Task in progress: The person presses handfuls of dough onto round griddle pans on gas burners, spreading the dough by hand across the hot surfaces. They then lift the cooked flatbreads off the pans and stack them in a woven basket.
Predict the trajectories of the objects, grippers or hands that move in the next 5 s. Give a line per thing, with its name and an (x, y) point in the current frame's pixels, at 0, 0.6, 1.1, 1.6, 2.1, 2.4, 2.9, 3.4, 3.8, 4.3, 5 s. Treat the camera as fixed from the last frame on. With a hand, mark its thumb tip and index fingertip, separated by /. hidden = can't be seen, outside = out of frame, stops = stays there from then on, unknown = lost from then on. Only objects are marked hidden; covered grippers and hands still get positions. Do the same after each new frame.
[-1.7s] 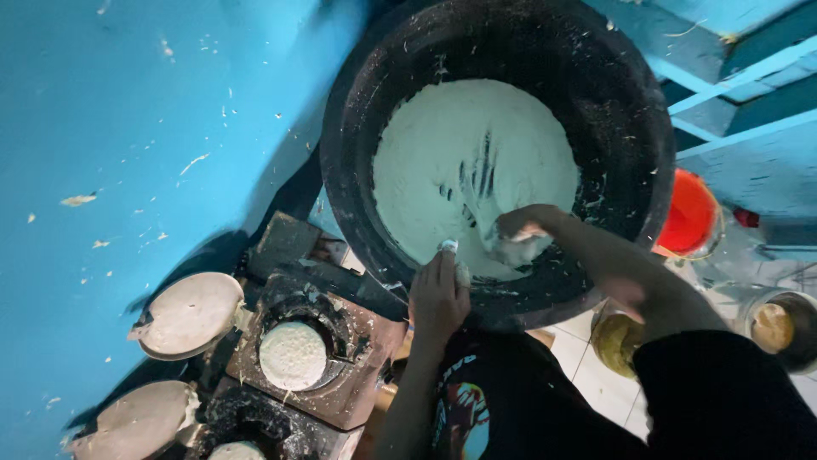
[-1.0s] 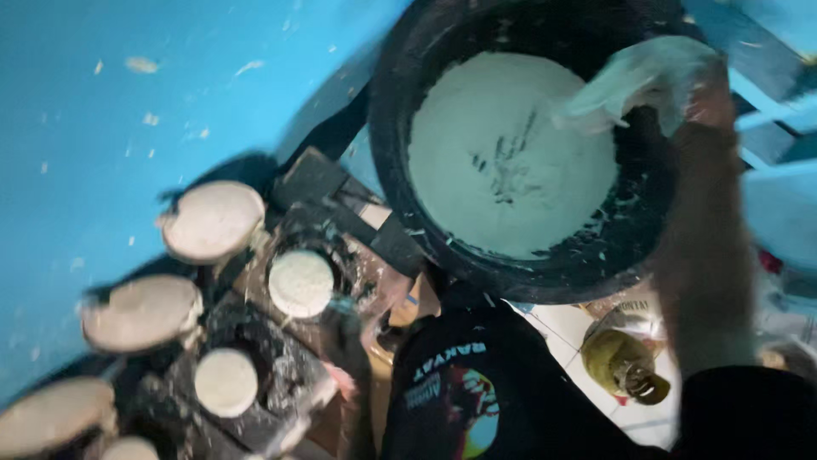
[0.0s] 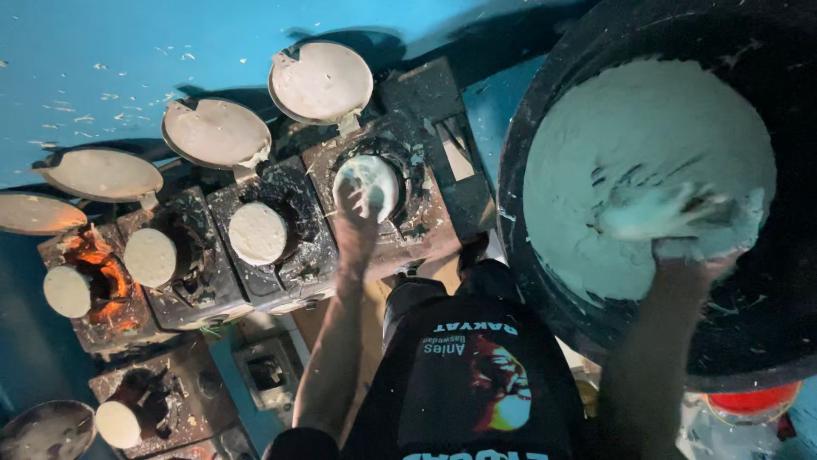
lump of white dough: (677, 215) (415, 195) (378, 179) (380, 188) (393, 167) (384, 168) (442, 175) (319, 211) (245, 235) (269, 228) (266, 228)
thin round flatbread: (365, 188) (226, 177) (255, 228) (258, 227) (255, 224) (253, 226) (257, 228) (113, 221) (129, 257) (146, 254) (146, 254)
left hand: (385, 201)/(347, 175) (244, 202)/(236, 190) (279, 257)/(270, 238) (281, 244)/(267, 225) (287, 228)/(268, 219) (296, 231)/(266, 223) (301, 255)/(272, 233) (123, 238)/(114, 231) (158, 271)/(148, 258) (169, 276)/(161, 252) (179, 270)/(168, 257)
right hand: (713, 186)/(707, 162) (398, 209)/(399, 180) (358, 197)/(361, 171) (374, 216)/(372, 189) (367, 190)/(373, 161) (382, 176)/(391, 144) (447, 146)/(450, 131) (311, 225)/(295, 205) (237, 257)/(222, 238) (266, 259)/(253, 238) (260, 238)/(252, 213)

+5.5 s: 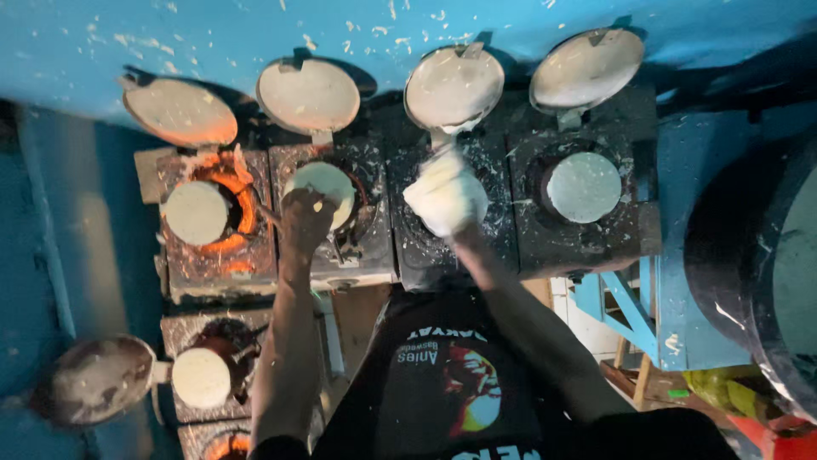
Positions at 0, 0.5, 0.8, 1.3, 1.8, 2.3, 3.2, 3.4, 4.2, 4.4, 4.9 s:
lump of white dough: (443, 194) (489, 175) (495, 163) (399, 180) (319, 195) (341, 191) (334, 197) (405, 122) (368, 135) (344, 179) (191, 197)
thin round flatbread: (319, 195) (313, 192) (314, 192) (153, 260) (184, 379) (192, 376) (195, 376) (175, 377) (194, 377) (184, 380) (157, 385)
thin round flatbread: (195, 212) (195, 212) (195, 212) (195, 212) (195, 212) (195, 212) (195, 212) (195, 212) (191, 202) (152, 193) (179, 379)
left hand: (334, 200)/(326, 194) (344, 196)/(314, 181) (349, 208)/(320, 184) (172, 278)/(136, 271) (211, 392)/(200, 380) (240, 385)/(207, 372) (200, 376)/(171, 366) (193, 339)/(173, 326) (195, 217)/(180, 199) (127, 205)/(121, 192) (182, 388)/(164, 377)
right hand: (433, 191)/(439, 163) (497, 150)/(472, 155) (493, 135)/(480, 150) (384, 173)/(370, 166) (314, 222)/(302, 195) (340, 211)/(325, 186) (348, 190)/(340, 177) (390, 159)/(391, 145) (357, 135)/(349, 119) (336, 161)/(326, 150) (206, 220)/(192, 195)

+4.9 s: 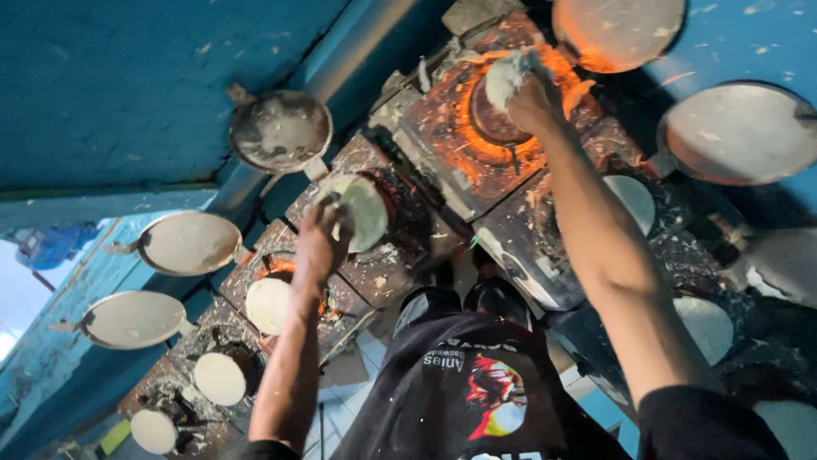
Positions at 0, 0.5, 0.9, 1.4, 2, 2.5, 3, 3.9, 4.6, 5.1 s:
lump of white dough: (511, 79) (527, 82) (521, 88) (558, 60) (596, 53) (468, 222) (348, 194) (363, 203) (354, 199) (383, 168)
thin round flatbread: (354, 213) (353, 212) (352, 210) (352, 213) (349, 211) (329, 209) (255, 306) (273, 299) stops
left hand: (349, 223)/(349, 202) (377, 256)/(365, 228) (373, 248)/(361, 221) (374, 247)/(362, 228) (380, 223)/(356, 206) (338, 224)/(333, 216) (277, 319)/(265, 297) (288, 324)/(283, 304) (281, 332)/(280, 309) (276, 336)/(279, 313)
right hand: (499, 114)/(508, 75) (503, 118)/(522, 84) (481, 104)/(497, 74) (595, 37)/(558, 24) (625, 0)/(571, 31) (472, 185)/(447, 199) (333, 213)/(326, 194) (359, 234)/(350, 206) (353, 193)/(347, 172) (370, 142)/(362, 144)

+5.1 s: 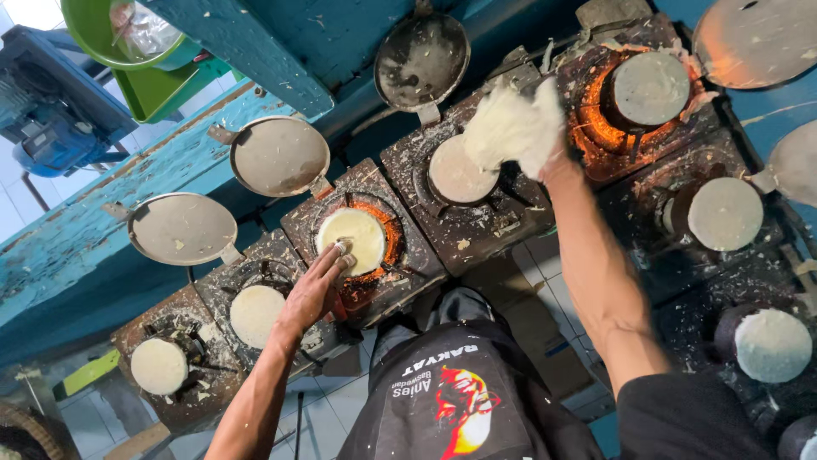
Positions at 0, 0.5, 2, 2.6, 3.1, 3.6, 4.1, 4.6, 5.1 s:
lump of white dough: (511, 128) (497, 132) (355, 229) (335, 246) (318, 266) (310, 221) (307, 282) (276, 302) (267, 314)
thin round flatbread: (350, 241) (296, 226) (250, 314) (255, 312) (252, 314) (254, 314) (104, 326) (134, 373) (128, 375)
left hand: (339, 282)/(349, 258) (291, 253)/(290, 239) (275, 344)/(270, 321) (274, 351)/(271, 326) (273, 354)/(270, 325) (271, 349)/(271, 328) (134, 348)/(124, 327) (174, 392)/(165, 376) (180, 376)/(166, 366)
right hand: (513, 96)/(493, 101) (485, 103)/(468, 123) (345, 239)/(345, 210) (329, 265)/(313, 251) (317, 297)/(296, 262) (302, 214)/(300, 209) (304, 288)/(292, 275) (268, 315)/(261, 288) (249, 342)/(241, 314)

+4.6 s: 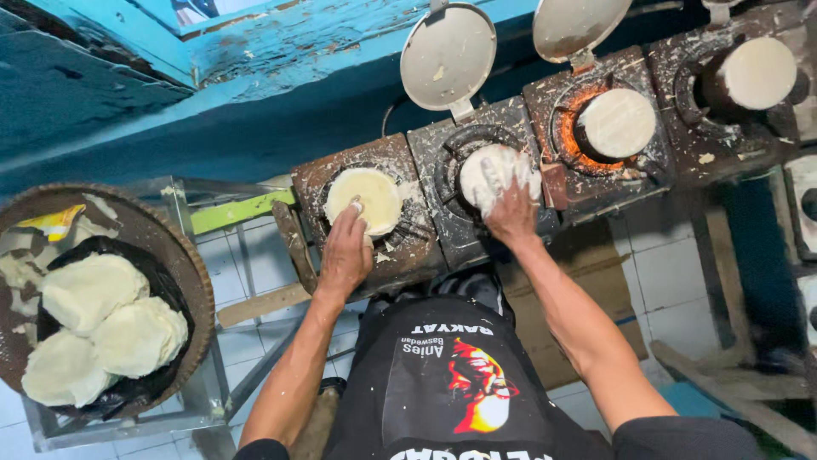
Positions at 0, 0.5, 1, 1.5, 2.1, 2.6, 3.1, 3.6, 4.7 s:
lump of white dough: (495, 175) (486, 184) (493, 171) (506, 161) (581, 191) (619, 276) (629, 254) (408, 210) (352, 198)
thin round flatbread: (363, 202) (361, 199) (363, 205) (361, 206) (380, 193) (635, 66) (620, 122) stops
left hand: (363, 245)/(363, 223) (382, 227)/(368, 212) (378, 254)/(372, 218) (361, 256)/(366, 223) (370, 212)/(369, 186) (610, 116)/(628, 88) (584, 180)/(608, 140) (302, 231)/(306, 210) (297, 229)/(319, 208)
right hand: (478, 188)/(482, 156) (451, 211)/(451, 180) (482, 174)/(482, 152) (494, 161)/(502, 145) (616, 163)/(577, 156) (650, 257)/(616, 246) (649, 231)/(621, 223) (412, 212)/(398, 203) (339, 209)/(335, 187)

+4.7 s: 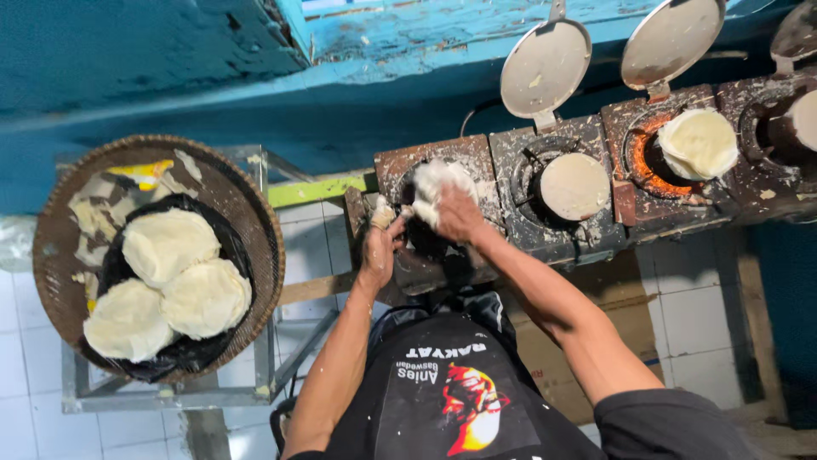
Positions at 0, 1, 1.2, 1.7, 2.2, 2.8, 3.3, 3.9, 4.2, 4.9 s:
lump of white dough: (438, 189) (568, 190) (641, 293) outside outside outside outside outside outside outside
left hand: (380, 212)/(397, 198) (378, 218)/(381, 200) (425, 255)/(419, 235) (653, 336)/(659, 322) outside outside outside outside outside outside
right hand: (426, 197)/(421, 177) (597, 190)/(557, 182) (685, 281)/(638, 265) outside outside outside outside outside unknown

